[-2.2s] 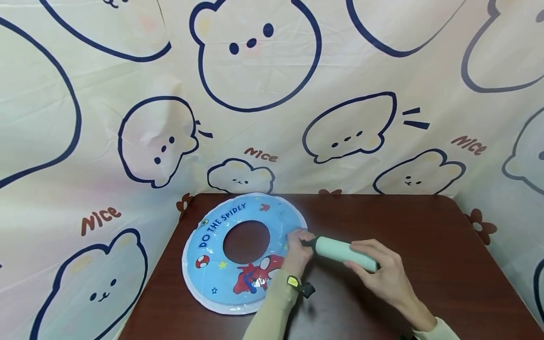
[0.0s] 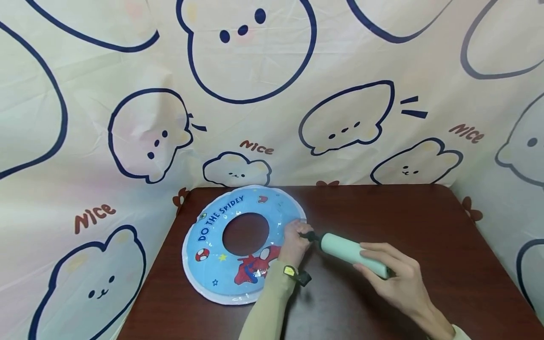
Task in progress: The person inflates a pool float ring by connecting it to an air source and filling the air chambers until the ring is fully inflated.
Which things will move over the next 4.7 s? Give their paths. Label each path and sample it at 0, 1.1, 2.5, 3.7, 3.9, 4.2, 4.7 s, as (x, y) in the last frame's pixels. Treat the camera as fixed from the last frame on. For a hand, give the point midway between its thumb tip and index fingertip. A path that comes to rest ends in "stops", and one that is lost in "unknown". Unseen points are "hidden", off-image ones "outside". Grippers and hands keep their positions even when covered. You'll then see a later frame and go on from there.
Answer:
mint green hand pump: (348, 252) (342, 249) (378, 262) (341, 246) (344, 249) (355, 253) (381, 261)
right hand: (353, 261) (347, 256) (382, 273) (345, 253) (351, 256) (364, 263) (391, 270)

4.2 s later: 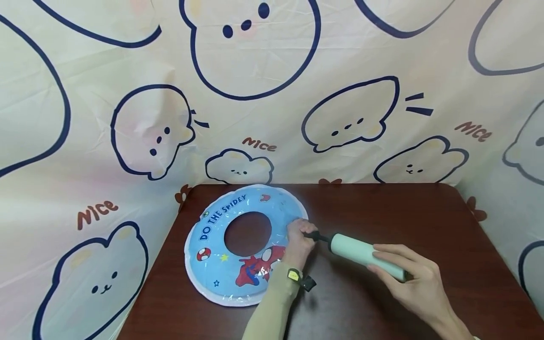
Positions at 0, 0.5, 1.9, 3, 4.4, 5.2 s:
blue Spider-Man swim ring: (246, 245) (243, 243) (240, 249) (245, 248) (238, 251) (234, 251)
mint green hand pump: (358, 252) (384, 260) (347, 251) (356, 251) (362, 257) (344, 251)
left hand: (297, 223) (293, 220) (290, 224) (295, 225) (287, 224) (284, 225)
right hand: (367, 262) (394, 270) (354, 261) (366, 260) (374, 270) (353, 262)

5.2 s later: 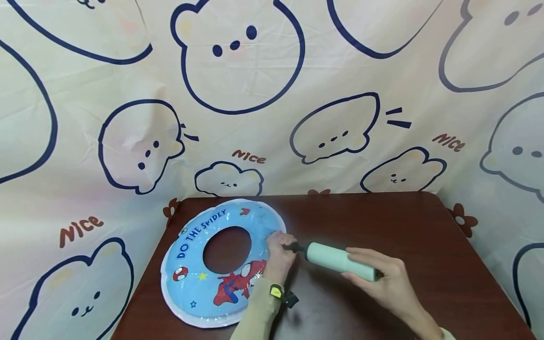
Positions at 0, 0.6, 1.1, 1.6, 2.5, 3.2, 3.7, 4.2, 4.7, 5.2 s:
mint green hand pump: (334, 259) (319, 254) (340, 266) (351, 271) (327, 258) (364, 267) (326, 253) (314, 249) (328, 258) (353, 267)
right hand: (342, 269) (324, 262) (350, 279) (366, 284) (336, 266) (374, 279) (330, 260) (314, 253) (335, 267) (363, 282)

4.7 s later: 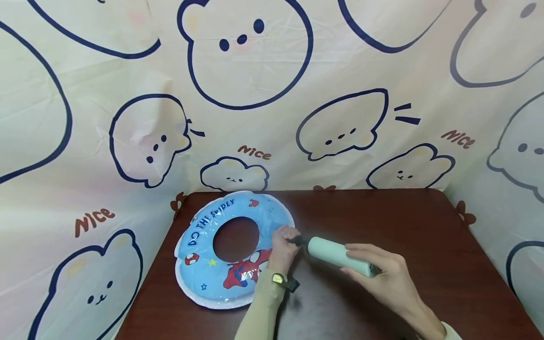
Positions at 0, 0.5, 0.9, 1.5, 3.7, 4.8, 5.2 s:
mint green hand pump: (333, 254) (358, 263) (337, 254) (315, 247) (319, 248) (362, 264) (331, 253)
right hand: (340, 263) (368, 278) (346, 265) (317, 253) (321, 254) (376, 277) (338, 261)

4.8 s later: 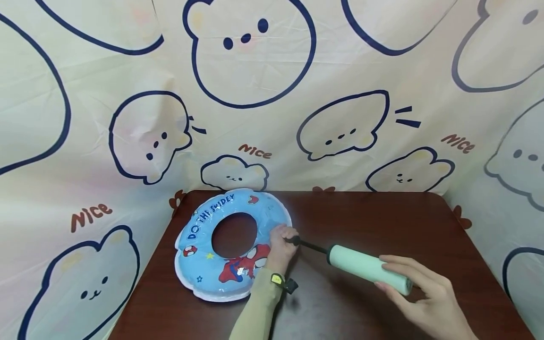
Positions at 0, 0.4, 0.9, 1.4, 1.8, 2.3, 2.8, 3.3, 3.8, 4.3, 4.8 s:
mint green hand pump: (360, 265) (330, 254) (316, 250) (327, 256) (340, 265) (363, 272) (323, 250) (320, 248) (344, 264) (366, 274) (329, 257)
right hand: (374, 278) (336, 262) (315, 254) (330, 265) (347, 279) (373, 283) (325, 256) (321, 254) (351, 278) (373, 292) (331, 266)

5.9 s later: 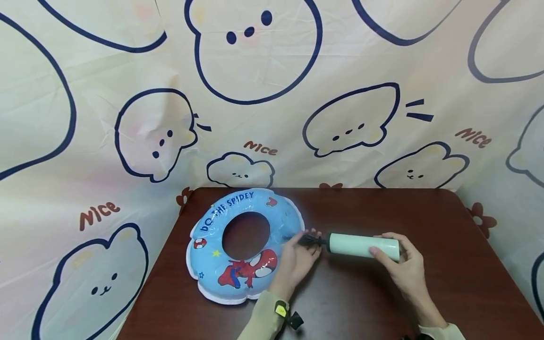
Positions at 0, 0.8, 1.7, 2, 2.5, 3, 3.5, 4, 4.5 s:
mint green hand pump: (356, 246) (368, 243) (395, 251) (358, 249) (340, 248) (347, 253) (366, 260) (383, 261) (346, 252)
left hand: (299, 229) (300, 229) (293, 229) (291, 231) stops
right hand: (370, 242) (387, 240) (419, 251) (375, 252) (352, 250) (361, 258) (386, 267) (404, 266) (359, 256)

